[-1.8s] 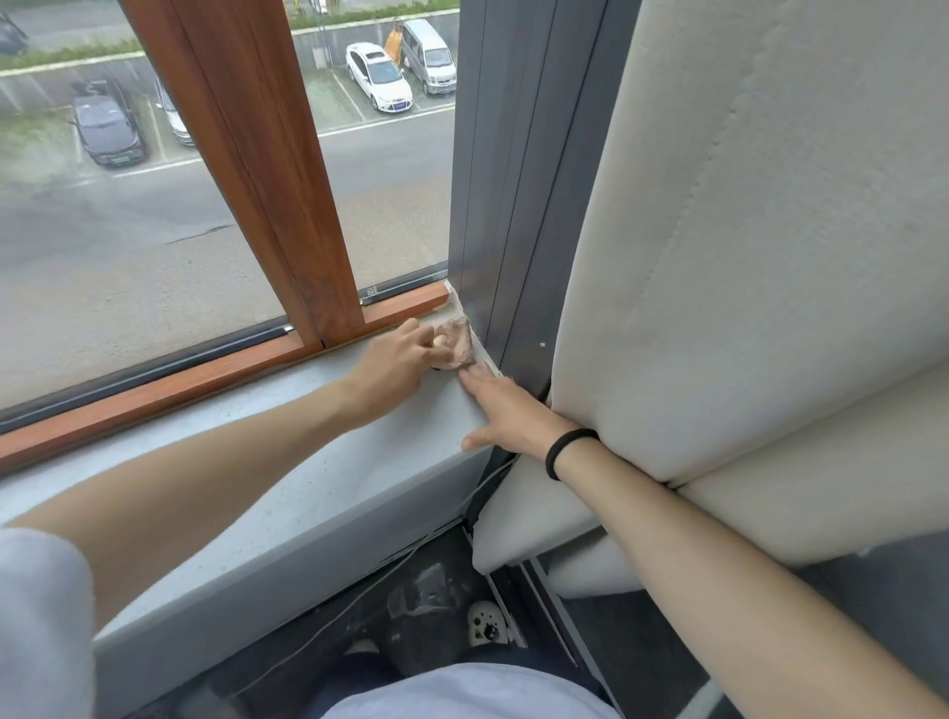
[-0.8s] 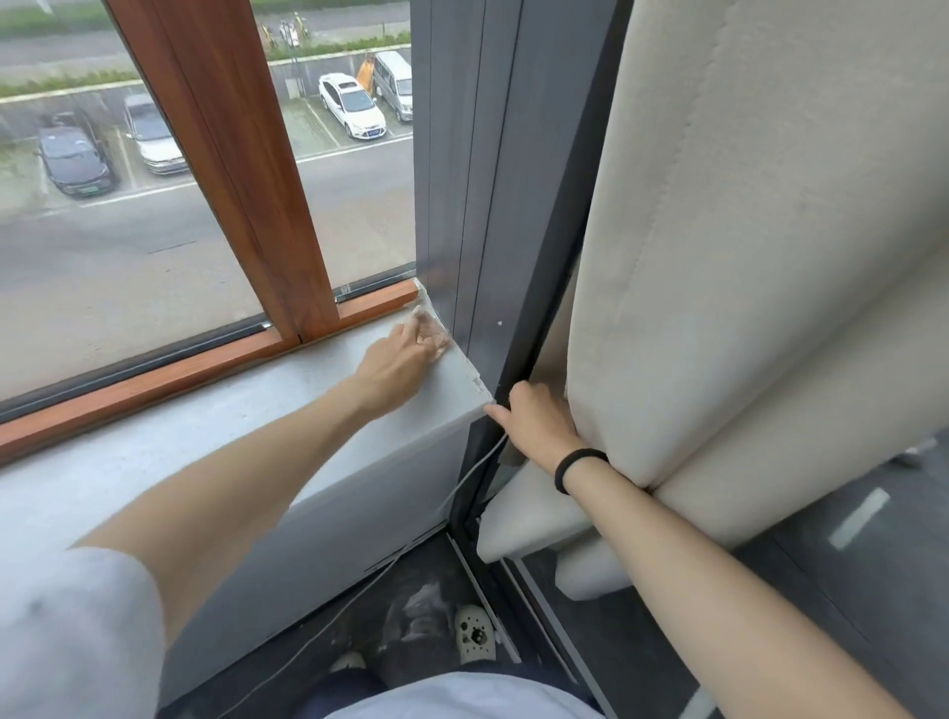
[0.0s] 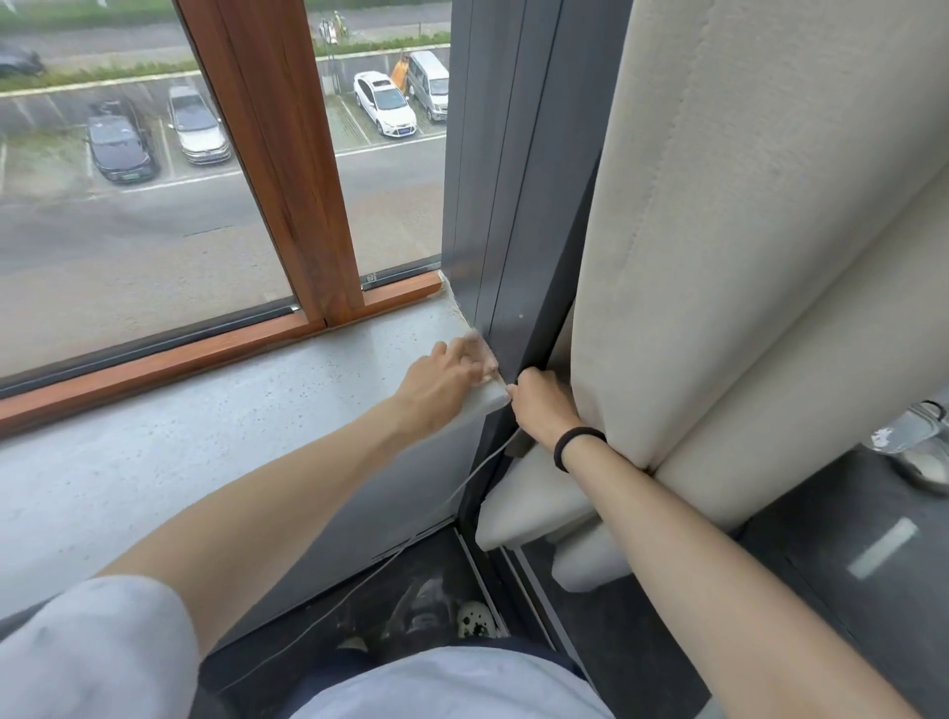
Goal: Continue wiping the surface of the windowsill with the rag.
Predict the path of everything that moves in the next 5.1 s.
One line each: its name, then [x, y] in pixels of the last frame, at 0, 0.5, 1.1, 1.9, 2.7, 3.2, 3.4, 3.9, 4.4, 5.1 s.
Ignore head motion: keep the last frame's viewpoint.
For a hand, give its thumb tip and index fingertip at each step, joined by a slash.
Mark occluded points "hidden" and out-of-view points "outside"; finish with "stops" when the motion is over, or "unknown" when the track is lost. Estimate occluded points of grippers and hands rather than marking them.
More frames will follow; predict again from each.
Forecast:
beige rag with dark trim: [477, 359] [486, 378] [437, 393] [335, 442] [246, 414] [257, 405] [234, 396] [242, 408] [297, 397] [244, 373]
left hand: [450, 382]/[484, 366] [450, 399]/[487, 380] [387, 441]/[427, 412] [297, 462]/[350, 444] [225, 415]/[239, 362] [243, 368]/[237, 368] [222, 350]/[214, 360] [193, 334]/[181, 355] [279, 367]/[264, 361] [194, 354]/[221, 331]
right hand: [517, 388]/[521, 397] [517, 389]/[524, 399] [503, 391]/[508, 407] [404, 331]/[389, 320] [273, 388]/[270, 368] [280, 386]/[272, 366] [294, 389]/[286, 378] [278, 376]/[286, 364] [264, 335]/[274, 330] [289, 321]/[284, 302]

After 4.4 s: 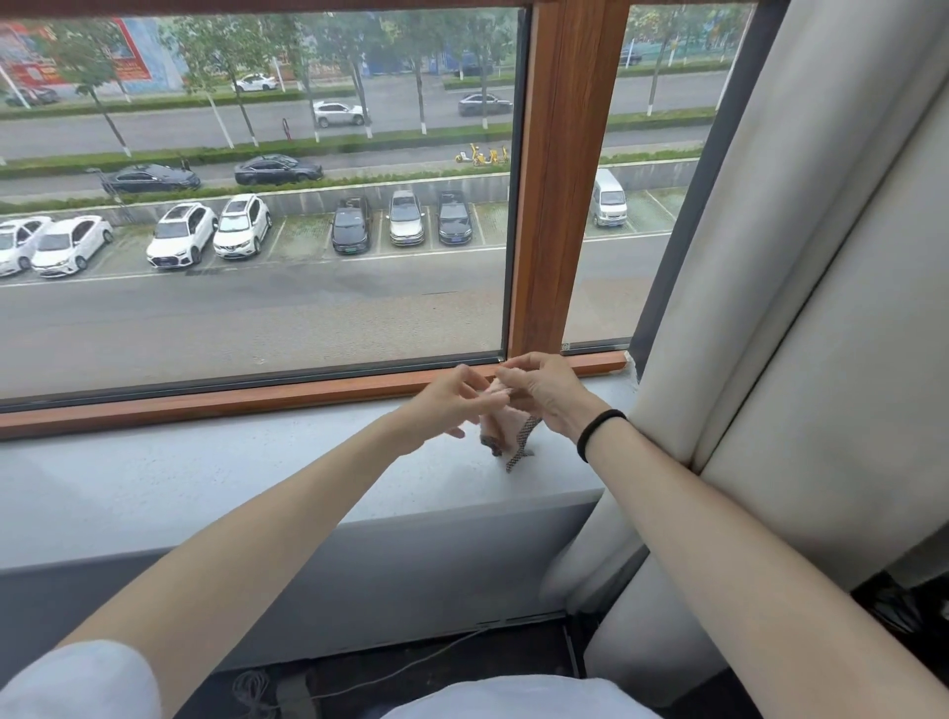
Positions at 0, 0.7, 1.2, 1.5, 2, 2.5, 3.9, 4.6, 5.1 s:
beige rag with dark trim: [507, 427] [472, 399] [489, 403] [479, 401] [471, 386] [495, 417] [479, 394] [482, 401] [502, 421]
left hand: [506, 399]/[489, 393] [446, 377]/[464, 364] [466, 369]/[476, 360] [472, 381]/[476, 361] [396, 370]/[409, 356] [444, 434]/[475, 433] [455, 381]/[473, 352] [452, 360]/[475, 386] [508, 419]/[521, 398]
right hand: [495, 373]/[502, 371] [515, 367]/[514, 351] [468, 376]/[470, 373] [469, 366]/[473, 388] [552, 346]/[541, 357] [531, 372]/[537, 340] [517, 391]/[513, 345] [516, 379]/[510, 388] [541, 409]/[528, 415]

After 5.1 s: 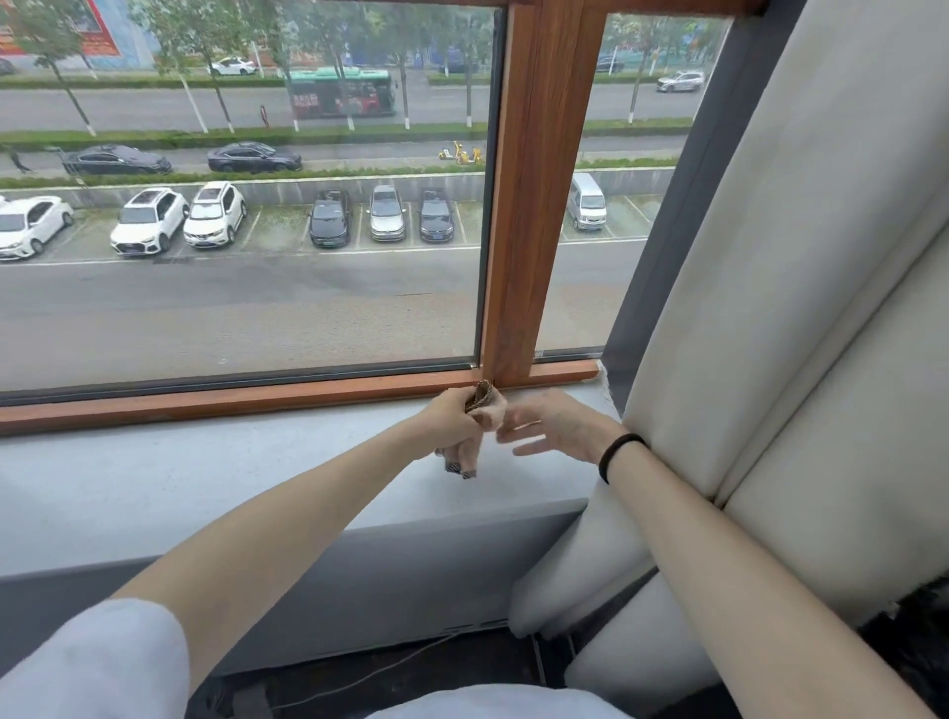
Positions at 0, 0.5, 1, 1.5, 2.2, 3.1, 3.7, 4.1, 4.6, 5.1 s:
beige rag with dark trim: [473, 430] [558, 445] [580, 393] [609, 441] [559, 446] [554, 474] [450, 477] [450, 443] [413, 419] [540, 401]
left hand: [479, 428]/[493, 407] [552, 443]/[553, 435] [572, 413]/[574, 388] [584, 459]/[594, 450] [551, 457]/[551, 431] [547, 508]/[542, 475] [443, 498]/[446, 475] [458, 458]/[447, 429] [420, 432]/[412, 412] [543, 405]/[529, 393]
right hand: [512, 419]/[499, 425] [639, 449]/[630, 442] [671, 466]/[662, 435] [665, 470]/[651, 437] [662, 472]/[662, 481] [607, 451]/[593, 438] [549, 448]/[556, 424] [543, 454]/[558, 421] [564, 434]/[572, 412] [630, 462]/[608, 429]

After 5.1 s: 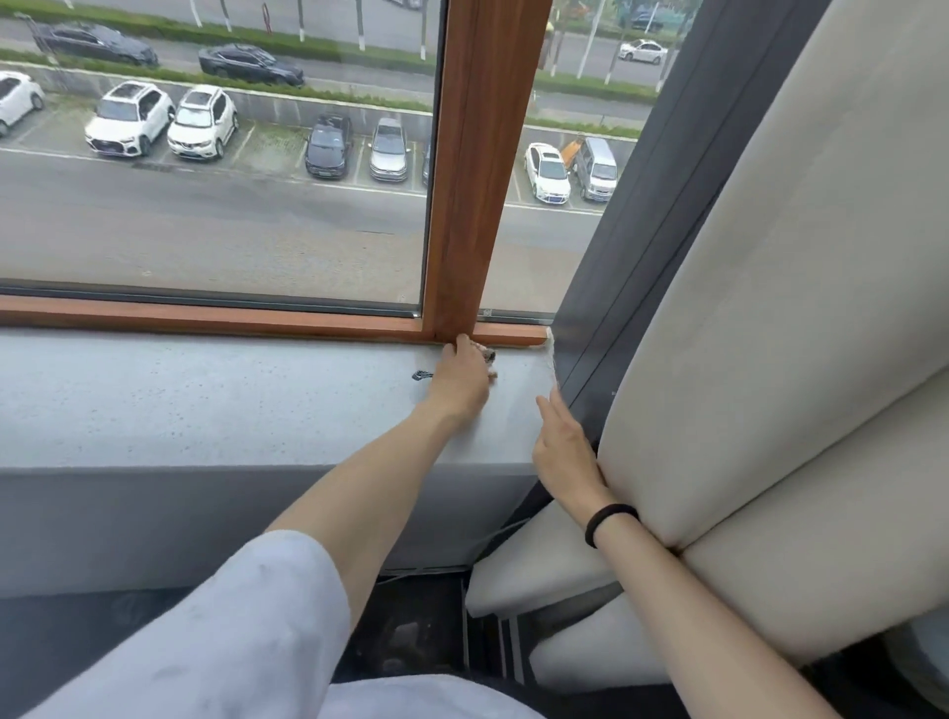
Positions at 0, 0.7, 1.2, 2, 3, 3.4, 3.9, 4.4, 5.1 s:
beige rag with dark trim: [480, 360] [498, 439] [357, 389] [301, 368] [283, 363] [139, 356] [169, 384] [82, 394] outside
left hand: [482, 364]/[471, 350] [467, 445]/[505, 429] [354, 403]/[360, 369] [283, 377]/[305, 344] [279, 381]/[295, 353] [151, 365]/[135, 348] [175, 391]/[162, 374] [96, 403]/[68, 389] outside
right hand: [554, 432]/[540, 396] [552, 427]/[557, 369] [412, 399]/[423, 373] [365, 411]/[389, 392] [306, 405]/[326, 372] [303, 407]/[324, 368] [309, 409]/[329, 371] [256, 403]/[270, 368] [46, 411]/[84, 382]

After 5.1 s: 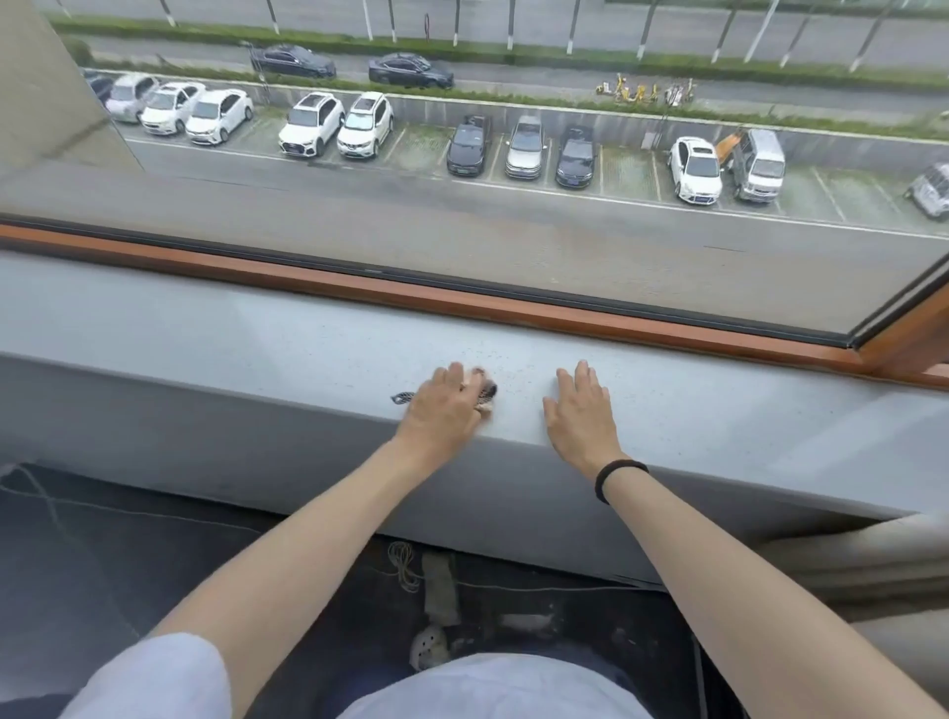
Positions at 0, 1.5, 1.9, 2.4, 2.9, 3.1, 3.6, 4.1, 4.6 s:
beige rag with dark trim: [479, 390] [463, 328] [584, 363] [627, 360] [403, 317] [476, 335] [301, 317] [271, 359] [246, 378]
left hand: [472, 411]/[469, 383] [455, 340]/[464, 312] [567, 371]/[590, 343] [625, 373]/[627, 347] [395, 335]/[391, 304] [463, 350]/[478, 324] [300, 330]/[301, 311] [264, 375]/[272, 350] [238, 399]/[236, 359]
right hand: [551, 395]/[561, 373] [582, 376]/[578, 386] [631, 385]/[623, 357] [696, 399]/[689, 373] [574, 369]/[568, 342] [504, 363]/[498, 351] [408, 389]/[409, 383] [420, 415]/[424, 379] [396, 400]/[411, 373]

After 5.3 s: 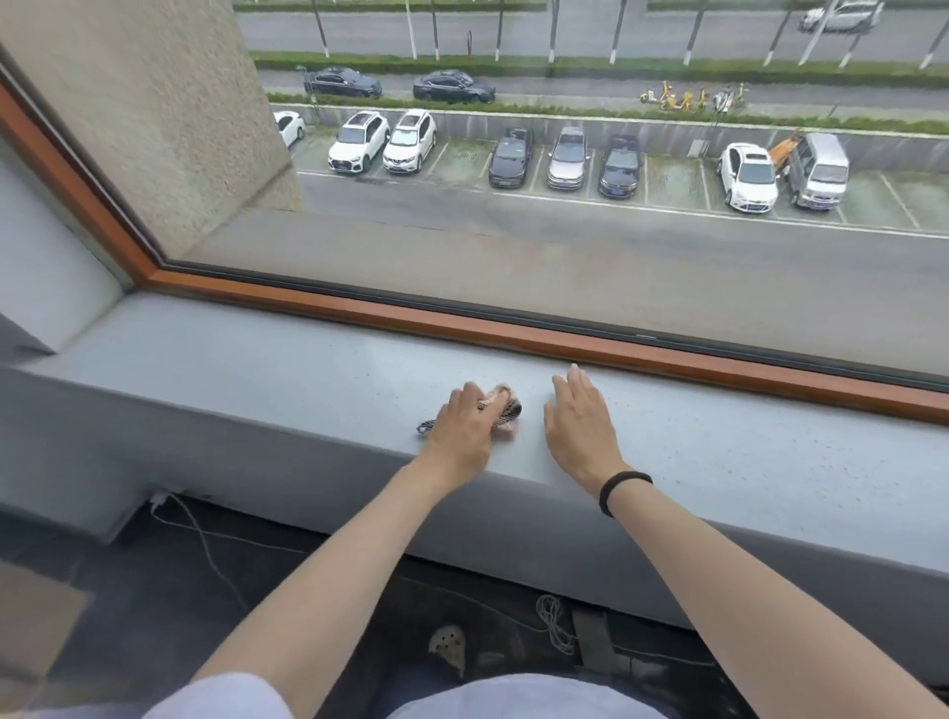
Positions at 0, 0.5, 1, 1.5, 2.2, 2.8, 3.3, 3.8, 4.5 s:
beige rag with dark trim: [500, 411] [459, 372] [486, 359] [362, 352] [270, 322] [262, 324] [208, 314] [158, 326] [119, 367]
left hand: [477, 422]/[498, 384] [439, 384]/[458, 351] [477, 372]/[478, 359] [354, 366]/[360, 339] [271, 336]/[266, 317] [252, 340]/[262, 315] [194, 326]/[208, 304] [134, 341]/[147, 309] [80, 392]/[116, 351]
right hand: [554, 400]/[559, 375] [546, 396]/[542, 397] [574, 391]/[577, 396] [526, 391]/[527, 378] [402, 363]/[405, 343] [316, 343]/[315, 346] [306, 347]/[309, 353] [317, 356]/[311, 357] [311, 355]/[313, 356]

